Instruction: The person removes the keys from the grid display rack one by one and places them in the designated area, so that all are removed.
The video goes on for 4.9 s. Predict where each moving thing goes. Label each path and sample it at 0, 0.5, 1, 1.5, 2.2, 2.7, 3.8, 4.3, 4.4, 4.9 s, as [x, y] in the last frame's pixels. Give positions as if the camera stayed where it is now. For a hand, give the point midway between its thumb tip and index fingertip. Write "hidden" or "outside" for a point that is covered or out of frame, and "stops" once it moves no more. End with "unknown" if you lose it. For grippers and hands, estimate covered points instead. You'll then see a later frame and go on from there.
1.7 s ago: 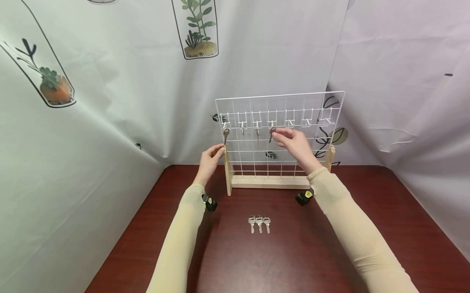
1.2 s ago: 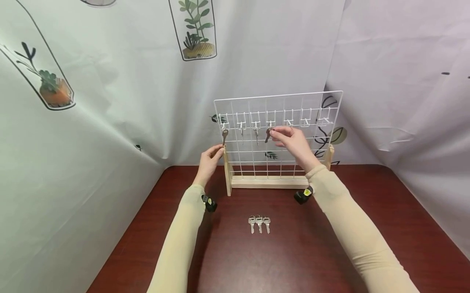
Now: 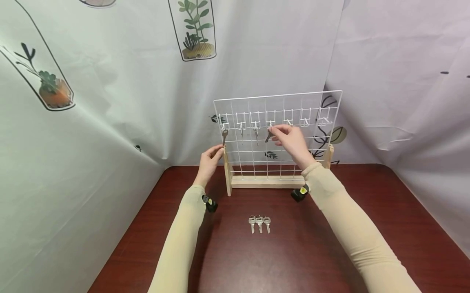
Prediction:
silver key: [269, 134] [269, 134] [268, 133] [268, 136] [270, 136] [271, 136] [281, 160] [280, 178] [280, 183] [278, 200]
right hand: [267, 128] [268, 126] [266, 127] [267, 128] [268, 130] [269, 130] [279, 154] [278, 176] [278, 181] [276, 198]

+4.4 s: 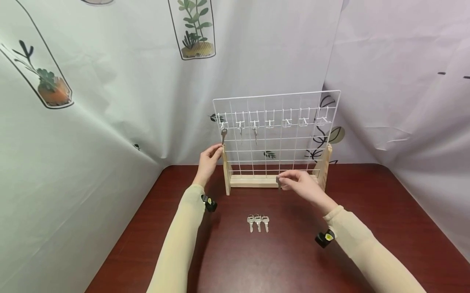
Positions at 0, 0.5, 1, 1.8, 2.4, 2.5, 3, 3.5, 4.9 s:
silver key: [278, 182] [277, 199] [275, 214] [274, 219] stops
right hand: [277, 180] [275, 197] [272, 213] [272, 219] [271, 220] [271, 221] [271, 221] [271, 221] [275, 216]

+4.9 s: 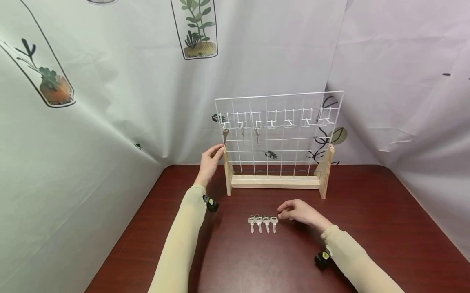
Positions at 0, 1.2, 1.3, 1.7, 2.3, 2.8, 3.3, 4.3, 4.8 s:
right hand: [276, 217] [254, 175] [253, 171] [249, 156] [258, 141] [254, 134] stops

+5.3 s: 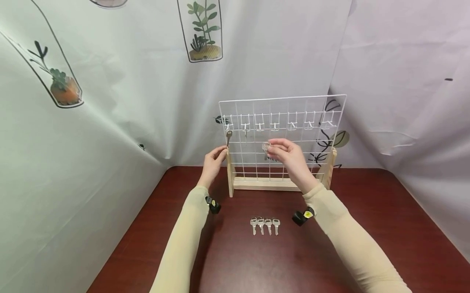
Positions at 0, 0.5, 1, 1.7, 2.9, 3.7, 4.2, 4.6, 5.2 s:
silver key: [266, 150] [282, 163] [291, 184] [295, 202] [290, 221] [285, 225] stops
right hand: [266, 145] [281, 160] [291, 182] [297, 201] [289, 219] [285, 224] stops

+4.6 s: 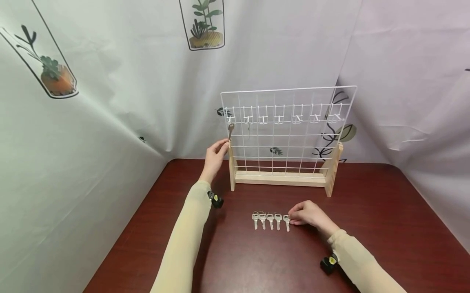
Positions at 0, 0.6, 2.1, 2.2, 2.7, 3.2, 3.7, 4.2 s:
right hand: [287, 219] [287, 221] [275, 163] [273, 159] [261, 145] [257, 136] [252, 130] [245, 128]

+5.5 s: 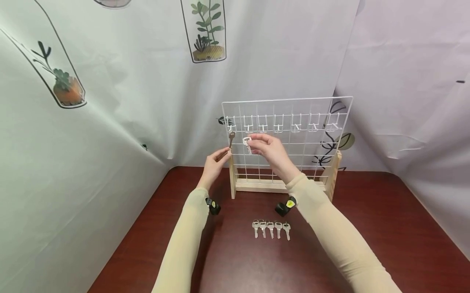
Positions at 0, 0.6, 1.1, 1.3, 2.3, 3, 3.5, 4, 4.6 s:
silver key: [248, 144] [266, 162] [283, 167] [288, 170] [299, 198] [299, 220] [298, 228] [297, 230] [295, 231]
right hand: [245, 140] [265, 158] [283, 163] [288, 166] [299, 196] [299, 220] [298, 227] stops

